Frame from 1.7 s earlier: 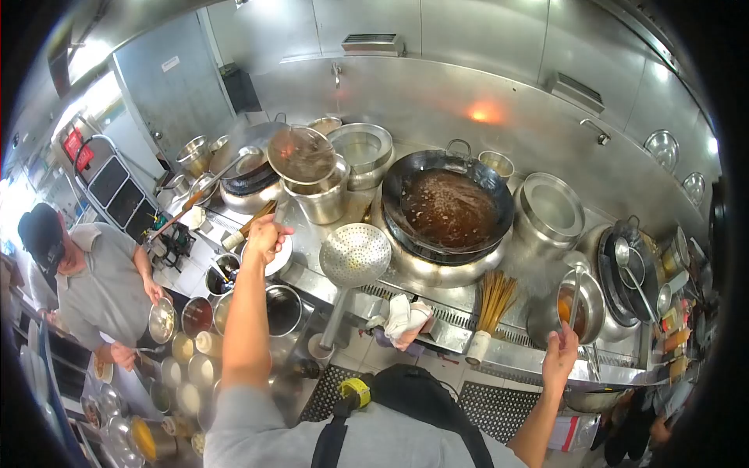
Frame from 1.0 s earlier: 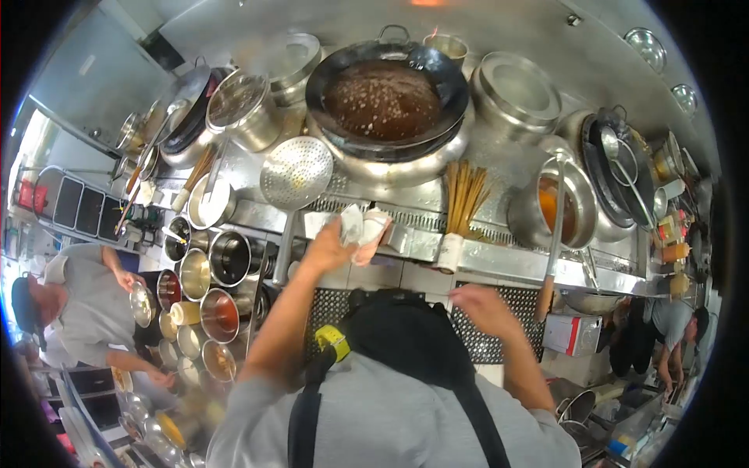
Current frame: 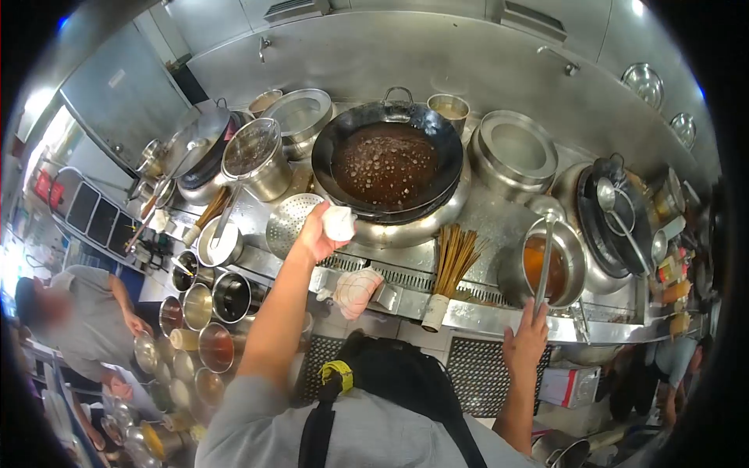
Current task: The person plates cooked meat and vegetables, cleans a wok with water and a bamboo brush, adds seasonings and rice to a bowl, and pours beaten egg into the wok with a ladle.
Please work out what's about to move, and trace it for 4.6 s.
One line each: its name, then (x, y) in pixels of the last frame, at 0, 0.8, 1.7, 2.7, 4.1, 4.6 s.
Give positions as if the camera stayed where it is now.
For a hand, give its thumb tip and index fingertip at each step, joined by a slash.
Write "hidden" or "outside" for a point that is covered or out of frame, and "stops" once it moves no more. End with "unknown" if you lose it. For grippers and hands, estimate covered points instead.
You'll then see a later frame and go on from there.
black wok: (387, 158) (388, 157) (350, 151) (301, 124) (291, 119) (288, 114)
long steel ladle with wooden grip: (545, 260) (417, 89) (395, 72) (330, 44) (322, 34) (315, 32)
white cloth: (338, 222) (339, 213) (272, 219) (235, 189) (229, 185) (230, 179)
left hand: (328, 202)/(348, 210) (357, 207)/(361, 208) (295, 206)/(297, 207) (250, 175)/(254, 173) (243, 169)/(247, 167) (245, 164)/(247, 164)
right hand: (518, 328)/(534, 299) (426, 113)/(430, 97) (400, 86)/(407, 64) (317, 48)/(324, 31) (311, 34)/(319, 18) (299, 28)/(307, 18)

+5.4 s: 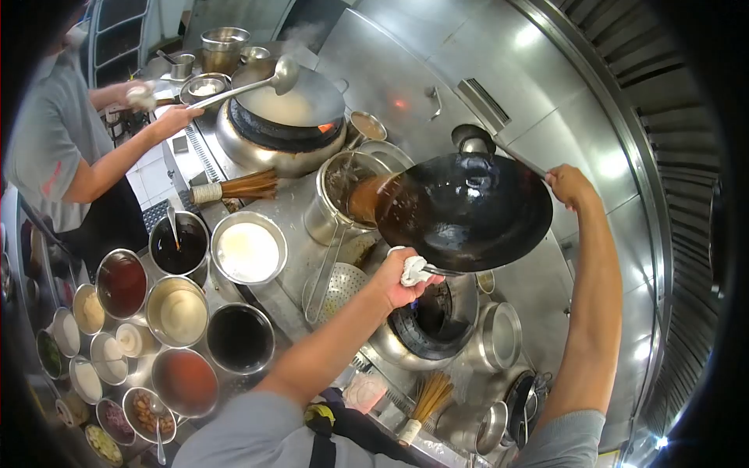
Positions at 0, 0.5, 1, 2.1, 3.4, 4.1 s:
black wok: (465, 212) (464, 204) (469, 229) hidden hidden hidden
long steel ladle with wooden grip: (513, 156) (499, 123) (499, 134) (492, 445) hidden hidden
white cloth: (413, 270) (409, 277) (406, 290) (410, 381) outside outside
left hand: (418, 253)/(428, 258) (415, 260)/(428, 264) (412, 273)/(426, 277) (403, 379)/(396, 369) unknown
right hand: (550, 179)/(550, 186) (543, 150)/(545, 152) (541, 165)/(543, 169) outside/(482, 460) outside outside

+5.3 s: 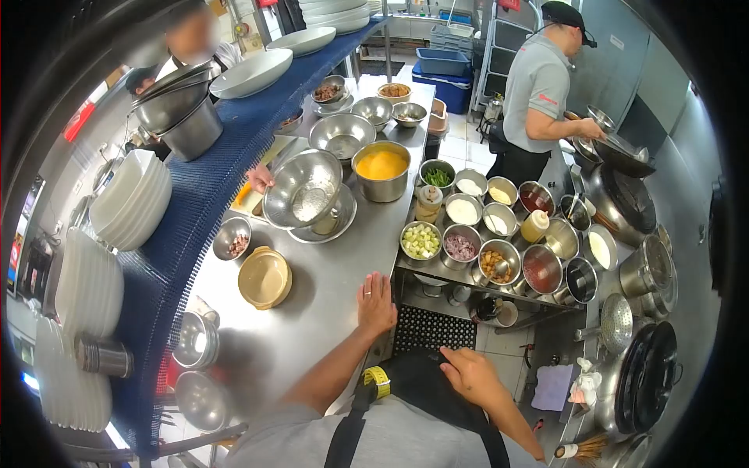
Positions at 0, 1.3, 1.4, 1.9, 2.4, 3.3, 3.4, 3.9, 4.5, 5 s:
left hand: (392, 305)/(384, 277) (393, 305)/(384, 277) (392, 305)/(384, 277) (389, 305)/(381, 279) (389, 306)/(380, 279) (371, 228)/(344, 205) (351, 182)/(325, 172) (400, 291)/(394, 270) (399, 299)/(395, 279) (397, 299)/(394, 281)
right hand: (444, 368)/(444, 351) (440, 370)/(440, 354) (438, 371)/(438, 354) (413, 400)/(402, 380) (412, 414)/(396, 393) (418, 414)/(402, 394) (415, 414)/(398, 395) (414, 407)/(402, 386) (409, 401)/(399, 381) (404, 402)/(395, 381)

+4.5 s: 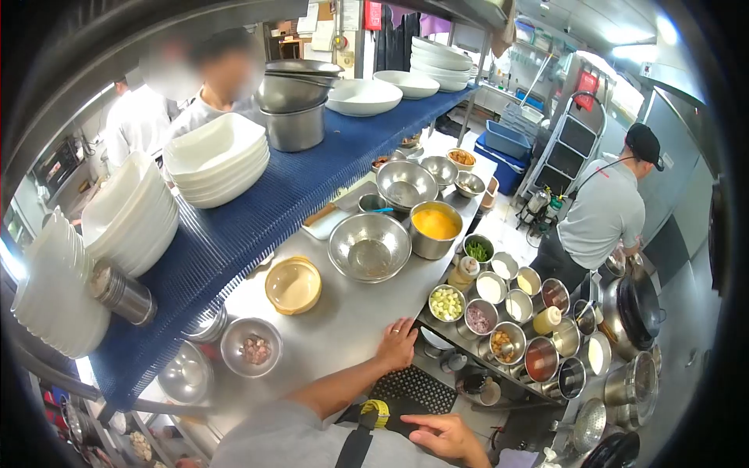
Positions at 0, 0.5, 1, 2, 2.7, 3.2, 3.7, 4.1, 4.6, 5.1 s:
left hand: (412, 348)/(416, 330) (411, 348)/(414, 331) (411, 347)/(413, 332) (306, 448)/(280, 431) (305, 463)/(275, 441) (300, 461)/(277, 441) stops
right hand: (410, 437)/(406, 418) (410, 435)/(405, 416) (408, 438)/(404, 420) outside outside outside stops

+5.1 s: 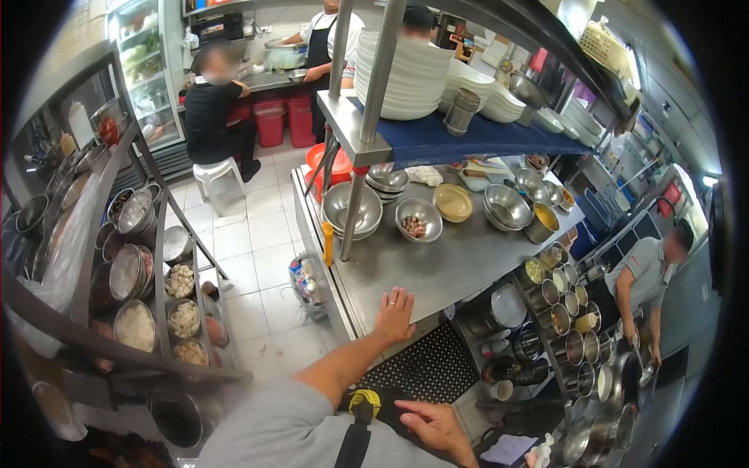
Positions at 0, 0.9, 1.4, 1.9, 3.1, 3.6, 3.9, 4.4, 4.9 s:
white cloth: (543, 450) (543, 450) (543, 450) (543, 450) (543, 450) (543, 450) (543, 450) (543, 450) (541, 467)
left hand: (413, 324)/(410, 295) (413, 324)/(410, 295) (413, 325)/(410, 295) (413, 324)/(410, 295) (415, 325)/(410, 296) (414, 321)/(413, 296) (459, 350)/(471, 332) (563, 429)/(571, 426) (543, 462)/(553, 465)
right hand: (403, 419)/(399, 404) (405, 421)/(400, 406) (407, 422)/(403, 406) (407, 421)/(403, 407) (422, 424)/(418, 406) (518, 428)/(516, 419) (551, 459)/(551, 455) outside outside

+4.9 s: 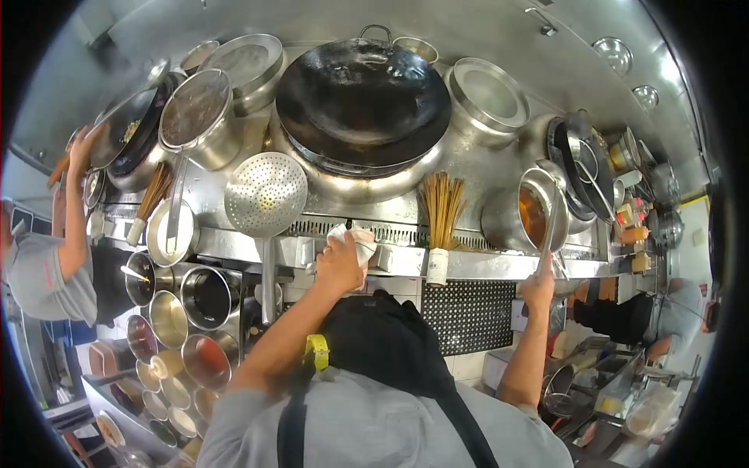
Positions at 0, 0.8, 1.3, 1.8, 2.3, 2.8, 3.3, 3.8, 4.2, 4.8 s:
long steel ladle with wooden grip: (550, 228) (383, 146) (229, 118) (413, 126) (314, 138) (265, 89) (526, 186) hidden hidden hidden
white cloth: (351, 238) (339, 254) stops
left hand: (361, 267)/(345, 233) (225, 275)/(224, 264) (153, 258)/(175, 243) (187, 304)/(193, 294) (224, 280)/(226, 268) (247, 336)/(244, 323) (351, 357)/(344, 344) (342, 404)/(331, 394) outside outside
right hand: (531, 273)/(548, 253) (405, 210)/(406, 179) (265, 180)/(261, 132) (431, 192)/(431, 157) (361, 201)/(355, 168) (299, 177)/(290, 128) (521, 249)/(524, 215) (516, 273)/(515, 256) (368, 366)/(360, 352) (340, 401)/(337, 397)

